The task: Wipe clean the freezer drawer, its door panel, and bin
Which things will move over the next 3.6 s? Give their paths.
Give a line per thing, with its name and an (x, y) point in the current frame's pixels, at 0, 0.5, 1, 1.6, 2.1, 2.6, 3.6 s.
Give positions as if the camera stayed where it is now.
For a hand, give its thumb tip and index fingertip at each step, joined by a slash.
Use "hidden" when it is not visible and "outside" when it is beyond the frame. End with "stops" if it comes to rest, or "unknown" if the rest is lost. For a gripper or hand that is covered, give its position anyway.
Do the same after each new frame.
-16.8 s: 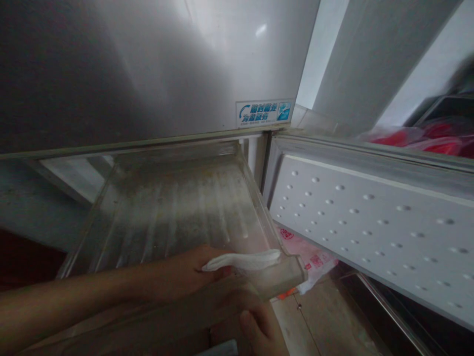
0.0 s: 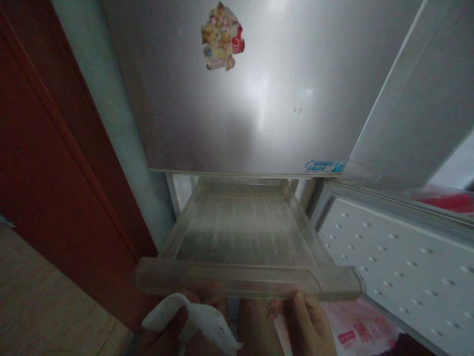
white paper towel: hidden hidden (215, 234) (221, 202) (224, 195) stops
clear plastic freezer drawer: (244, 240) (245, 216) (246, 200) (247, 192) stops
right hand: (293, 294)/(277, 311) (289, 253)/(274, 262) (284, 218)/(273, 224) (271, 194)/(262, 199) (269, 186)/(260, 191) (266, 182)/(258, 187) (268, 184)/(259, 187)

